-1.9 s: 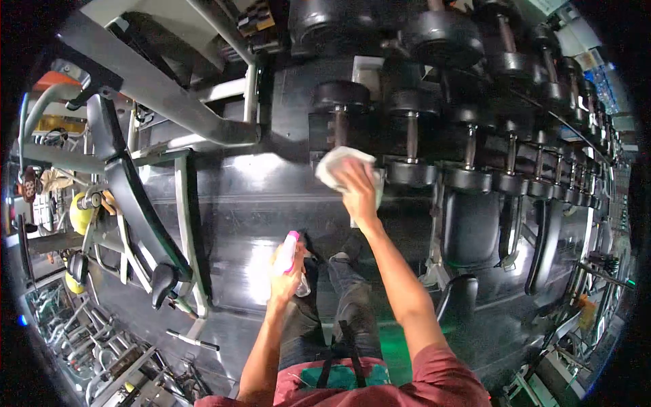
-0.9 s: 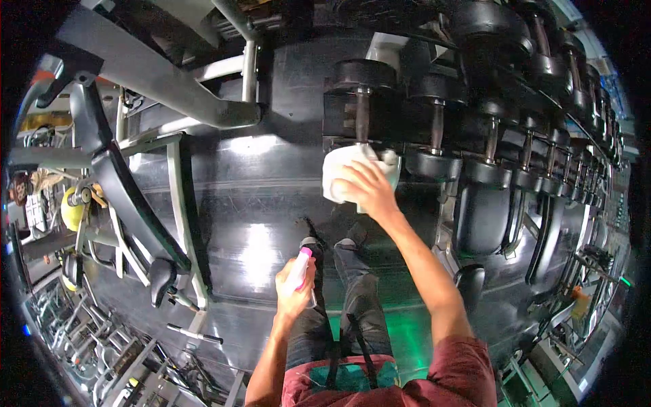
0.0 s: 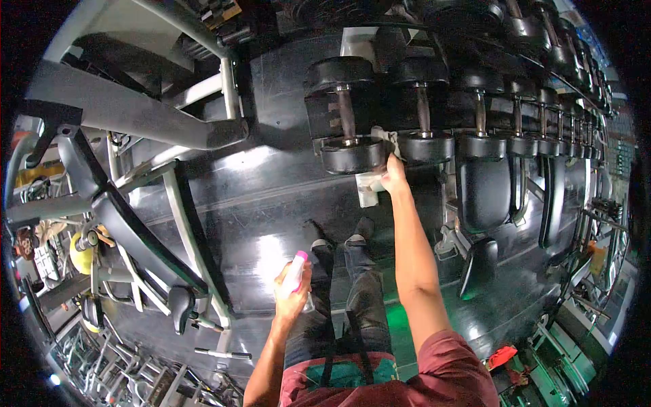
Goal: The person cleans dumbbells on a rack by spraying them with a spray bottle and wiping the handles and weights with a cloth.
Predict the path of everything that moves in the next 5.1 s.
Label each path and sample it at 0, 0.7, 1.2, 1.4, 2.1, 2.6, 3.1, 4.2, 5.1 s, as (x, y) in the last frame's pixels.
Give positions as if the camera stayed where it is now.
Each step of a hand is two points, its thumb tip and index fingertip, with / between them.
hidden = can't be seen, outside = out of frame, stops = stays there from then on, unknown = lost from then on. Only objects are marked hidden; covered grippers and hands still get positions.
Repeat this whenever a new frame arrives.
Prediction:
clear spray bottle with pink nozzle: (298, 278) (295, 275) (299, 277) (302, 278) (301, 285) (301, 284) (303, 292) (300, 325) (353, 383)
beige cleaning cloth: (384, 148) (336, 154) (320, 149) (324, 156) (377, 192) (376, 177) (343, 178) (344, 184) (492, 294)
left hand: (309, 270)/(309, 266) (307, 268)/(306, 262) (310, 269)/(310, 266) (312, 270)/(312, 266) (311, 282)/(310, 278) (312, 277)/(313, 273) (317, 289)/(317, 284) (316, 320)/(315, 315) (379, 379)/(376, 362)
right hand: (387, 148)/(381, 146) (341, 168)/(333, 150) (311, 179)/(313, 170) (311, 180)/(309, 172) (380, 188)/(378, 183) (376, 173)/(375, 167) (356, 164)/(352, 162) (356, 184)/(354, 175) (507, 310)/(503, 272)

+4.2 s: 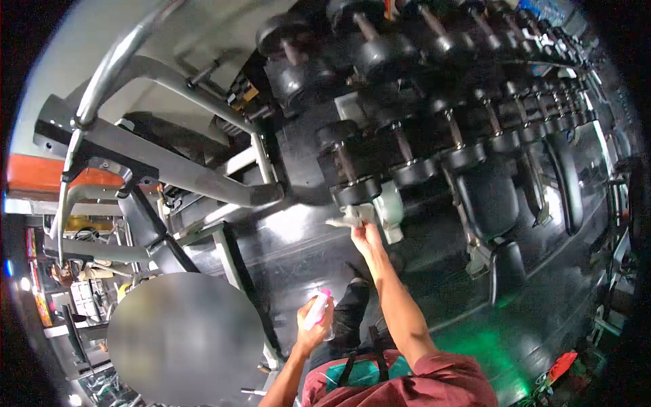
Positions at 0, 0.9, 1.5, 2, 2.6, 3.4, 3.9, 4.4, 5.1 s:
clear spray bottle with pink nozzle: (319, 310) (336, 315) (325, 207) (301, 76) (330, 14) (336, 5) (334, 24) (334, 23) (342, 21)
beige cleaning cloth: (353, 216) (453, 253) (439, 155) (433, 67) outside outside outside (336, 16) (390, 27)
left hand: (331, 306)/(330, 303) (351, 307)/(347, 292) (352, 198)/(351, 193) (320, 56)/(320, 57) (343, 2)/(339, 4) outside (346, 15)/(346, 19) (346, 14)/(345, 17) (354, 14)/(354, 16)
right hand: (362, 214)/(359, 207) (473, 264)/(459, 235) (469, 156)/(442, 140) (470, 67)/(438, 54) outside outside (326, 14)/(314, 12) (327, 35)/(325, 35) (391, 23)/(391, 25)

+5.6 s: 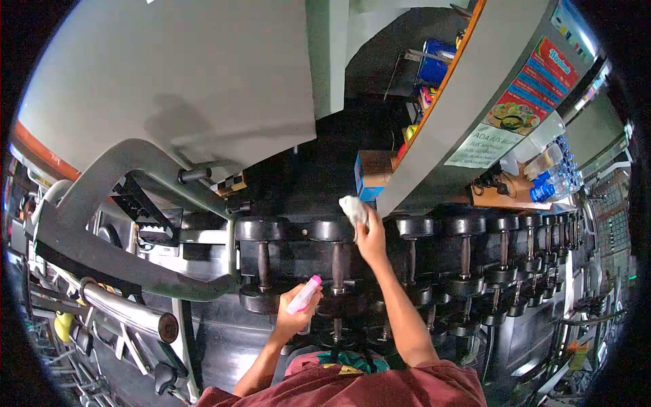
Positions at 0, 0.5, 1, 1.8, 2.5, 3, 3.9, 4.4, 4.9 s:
clear spray bottle with pink nozzle: (304, 299) (309, 300) (304, 302) (294, 317) (270, 344) (254, 341) (274, 340) (278, 347) (288, 344)
beige cleaning cloth: (354, 212) (338, 207) (337, 209) (384, 259) (345, 261) (291, 265) (346, 270) (319, 244) (375, 235)
left hand: (319, 295)/(319, 291) (324, 299)/(324, 294) (319, 302)/(320, 297) (309, 315)/(309, 309) (283, 344)/(285, 337) (266, 341)/(268, 335) (288, 342)/(290, 335) (293, 351)/(295, 344) (305, 347)/(308, 341)
right hand: (359, 221)/(363, 207) (342, 212)/(338, 208) (340, 213)/(339, 208) (394, 253)/(390, 241) (359, 239)/(352, 240) (306, 259)/(300, 253) (358, 268)/(350, 258) (337, 240)/(330, 233) (376, 242)/(376, 235)

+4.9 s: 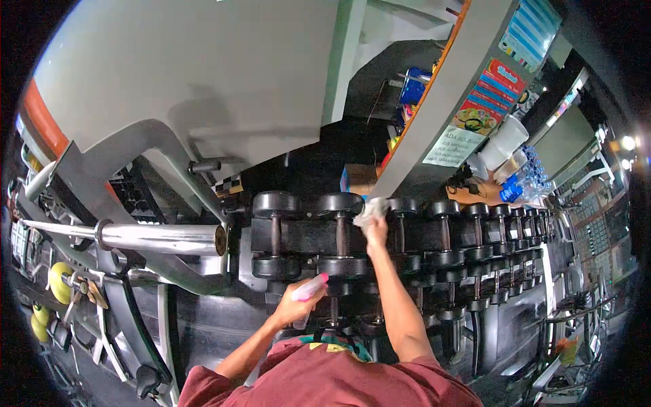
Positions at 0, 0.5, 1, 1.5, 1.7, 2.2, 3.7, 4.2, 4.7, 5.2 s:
clear spray bottle with pink nozzle: (307, 293) (297, 293) (304, 295) (308, 292) (308, 292) (312, 293) (312, 280) (300, 283) (295, 284) (295, 286)
beige cleaning cloth: (371, 212) (326, 209) (367, 228) (378, 261) (358, 266) (353, 253) (337, 242) (319, 239) (338, 251) (350, 250)
left hand: (324, 293)/(325, 289) (312, 291)/(312, 286) (318, 292)/(318, 286) (323, 288)/(322, 284) (322, 288)/(321, 284) (325, 291)/(325, 287) (322, 276)/(320, 273) (311, 277)/(309, 274) (307, 279)/(306, 275) (307, 281)/(306, 278)
right hand: (372, 216)/(372, 212) (319, 226)/(315, 219) (371, 232)/(371, 224) (396, 251)/(393, 242) (371, 260)/(370, 253) (350, 260)/(366, 244) (347, 248)/(336, 239) (322, 243)/(319, 240) (348, 252)/(342, 250) (356, 252)/(355, 248)

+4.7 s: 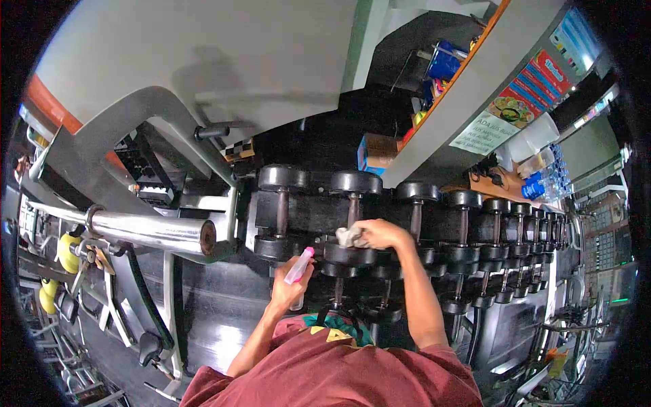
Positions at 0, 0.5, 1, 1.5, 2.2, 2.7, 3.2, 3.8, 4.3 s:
clear spray bottle with pink nozzle: (298, 272) (298, 275) (293, 276) (294, 284) (304, 290) (293, 300) (266, 310) (280, 305) (283, 311)
beige cleaning cloth: (349, 236) (361, 234) (351, 243) (339, 234) (390, 310) (347, 253) (377, 256) (349, 247) (321, 232)
left hand: (311, 267)/(311, 263) (311, 270)/(311, 266) (305, 270)/(305, 266) (306, 282)/(306, 276) (316, 289)/(314, 285) (304, 303)/(306, 296) (277, 310)/(279, 306) (293, 305)/(294, 300) (295, 313)/(296, 307)
right hand: (359, 239)/(353, 235) (368, 237)/(367, 233) (317, 238)/(317, 233) (349, 235)/(345, 231) (402, 315)/(402, 308) (340, 264)/(338, 251) (382, 256)/(384, 251) (330, 258)/(327, 249) (317, 263)/(320, 260)

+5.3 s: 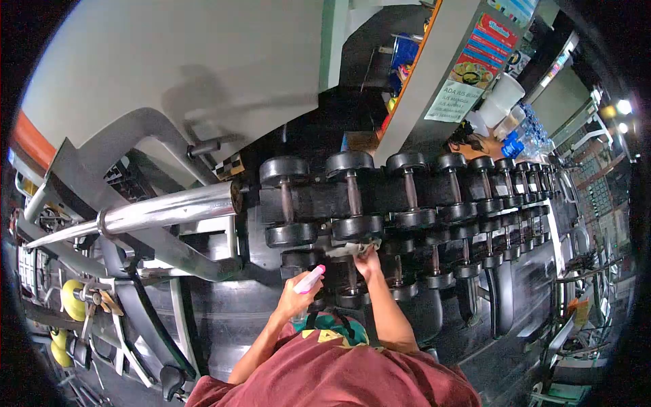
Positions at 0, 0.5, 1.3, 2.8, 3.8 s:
clear spray bottle with pink nozzle: (307, 284) (308, 286) (307, 286) (298, 299) (311, 299)
beige cleaning cloth: (353, 247) (361, 246) (350, 246) (385, 238) (384, 227)
left hand: (320, 284)/(320, 280) (322, 285)/(323, 281) (322, 286)/(321, 281) (314, 297)/(313, 292) (326, 296)/(325, 290)
right hand: (372, 243)/(366, 239) (373, 239)/(371, 235) (360, 235)/(355, 237) (396, 239)/(394, 233) (389, 233)/(392, 225)

